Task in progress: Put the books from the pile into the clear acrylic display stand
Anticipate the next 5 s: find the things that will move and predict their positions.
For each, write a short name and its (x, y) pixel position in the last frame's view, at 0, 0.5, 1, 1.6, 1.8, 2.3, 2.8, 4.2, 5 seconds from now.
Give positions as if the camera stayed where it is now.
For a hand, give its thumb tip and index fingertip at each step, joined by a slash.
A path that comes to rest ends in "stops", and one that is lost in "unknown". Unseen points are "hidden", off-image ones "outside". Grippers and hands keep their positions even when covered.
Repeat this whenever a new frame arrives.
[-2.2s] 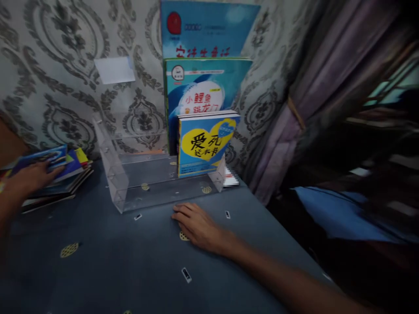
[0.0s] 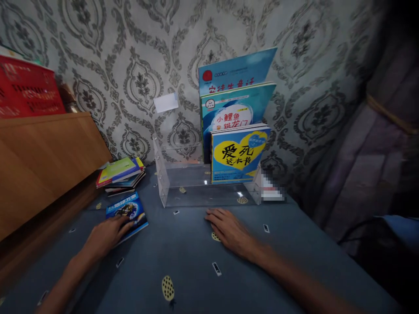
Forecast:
dark blue book with Earth cover: (126, 218) (126, 221) (128, 232) (137, 257) (146, 263) (165, 279) (168, 280) (197, 270) (191, 277)
left hand: (130, 221)/(131, 219) (126, 204)/(125, 201) (128, 212)/(129, 205) (141, 230)/(143, 217) (149, 234)/(148, 220) (167, 242)/(163, 225) (172, 245)/(165, 226) (191, 229)/(202, 221) (204, 241)/(214, 233)
right hand: (213, 223)/(203, 222) (212, 226)/(205, 223) (212, 227)/(206, 223) (211, 228)/(206, 224) (211, 227)/(207, 224) (214, 245)/(209, 242) (220, 266)/(214, 261) (202, 248)/(197, 232) (222, 235)/(216, 229)

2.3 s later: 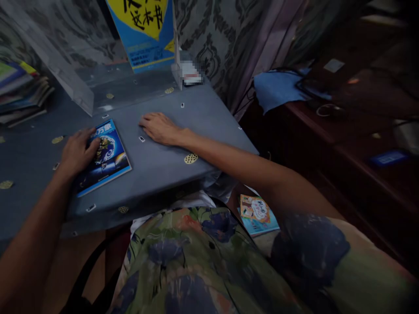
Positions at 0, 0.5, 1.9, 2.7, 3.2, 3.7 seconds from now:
dark blue book with Earth cover: (102, 156) (105, 153) (140, 143) (132, 149) (127, 148) (123, 138)
left hand: (98, 136)/(95, 130) (102, 136)/(97, 129) (125, 125)/(135, 118) (135, 127)/(145, 121) (149, 132)/(143, 127) (159, 138)/(159, 132)
right hand: (142, 126)/(141, 128) (144, 134)/(143, 136) (134, 133)/(130, 126) (148, 116)/(145, 117) (151, 111)/(146, 114) (151, 109)/(143, 113)

